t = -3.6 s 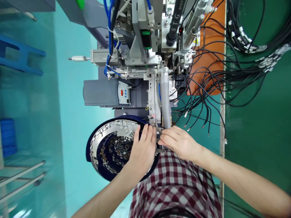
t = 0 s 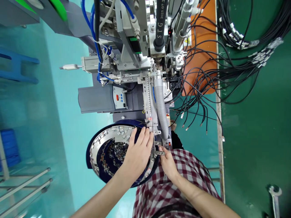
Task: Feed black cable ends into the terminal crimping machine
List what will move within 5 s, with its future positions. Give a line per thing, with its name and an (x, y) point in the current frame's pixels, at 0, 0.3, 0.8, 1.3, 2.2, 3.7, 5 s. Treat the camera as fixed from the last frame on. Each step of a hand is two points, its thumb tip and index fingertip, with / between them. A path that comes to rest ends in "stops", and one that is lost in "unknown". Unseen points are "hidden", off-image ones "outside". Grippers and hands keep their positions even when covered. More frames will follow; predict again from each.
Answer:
thin metal pick tool: (164, 159) (164, 153) (170, 152) (178, 151) (165, 139) (168, 148) (164, 135)
left hand: (150, 146)/(153, 133) (151, 154)/(155, 141) (156, 166)/(163, 155) (149, 163)/(150, 155) (151, 165)/(154, 155) (152, 164)/(152, 157) unknown

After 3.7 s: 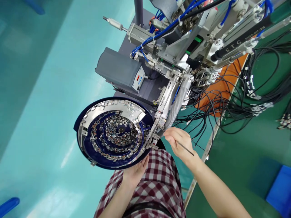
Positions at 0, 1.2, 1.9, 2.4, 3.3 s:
thin metal pick tool: (176, 142) (167, 131) (168, 129) (177, 133) (202, 138)
right hand: (167, 137)/(163, 138) (164, 130)/(161, 134) (163, 127)/(162, 135) (174, 132)/(167, 131) (203, 134)/(186, 134)

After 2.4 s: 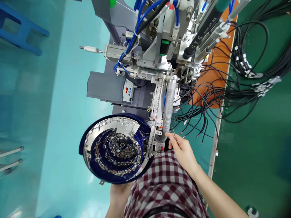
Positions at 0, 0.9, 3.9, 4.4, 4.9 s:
thin metal pick tool: (175, 137) (195, 141) (173, 135) (173, 137) (179, 135)
left hand: (118, 169)/(120, 161) (115, 173)/(114, 166) (131, 168)/(133, 162) (131, 168)/(133, 160) unknown
right hand: (171, 136)/(165, 136) (194, 137)/(179, 139) (166, 132)/(161, 135) (164, 131)/(161, 133) (169, 130)/(163, 132)

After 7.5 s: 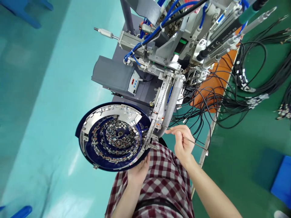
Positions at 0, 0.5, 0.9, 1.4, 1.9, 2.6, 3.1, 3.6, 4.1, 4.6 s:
thin metal pick tool: (186, 138) (191, 136) (190, 135) (174, 136) (170, 134) (177, 134) (173, 134) (172, 134) (169, 136) (166, 135)
right hand: (178, 132)/(171, 134) (183, 130)/(176, 132) (185, 131)/(177, 135) (168, 131)/(163, 131) (166, 133)/(162, 133) (169, 130)/(163, 131) (166, 130)/(161, 131) (166, 130)/(161, 132) (161, 132)/(160, 133) (161, 134)/(160, 134)

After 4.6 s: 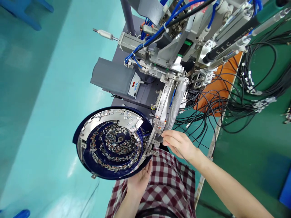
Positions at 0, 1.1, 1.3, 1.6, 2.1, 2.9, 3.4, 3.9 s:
thin metal pick tool: (170, 142) (176, 137) (177, 139) (177, 138) (183, 137) (178, 136) (176, 142) (175, 138)
right hand: (164, 142)/(163, 140) (168, 135)/(164, 136) (169, 135)/(165, 138) (168, 135)/(164, 137) (174, 134)/(168, 136) (171, 133)/(166, 136) (169, 137)/(166, 138) (170, 140)/(167, 142)

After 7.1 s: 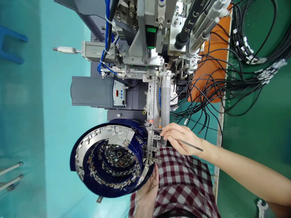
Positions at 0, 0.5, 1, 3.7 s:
thin metal pick tool: (178, 140) (178, 141) (197, 138) hidden
right hand: (169, 138)/(164, 141) (170, 138)/(165, 141) (183, 134)/(175, 137) unknown

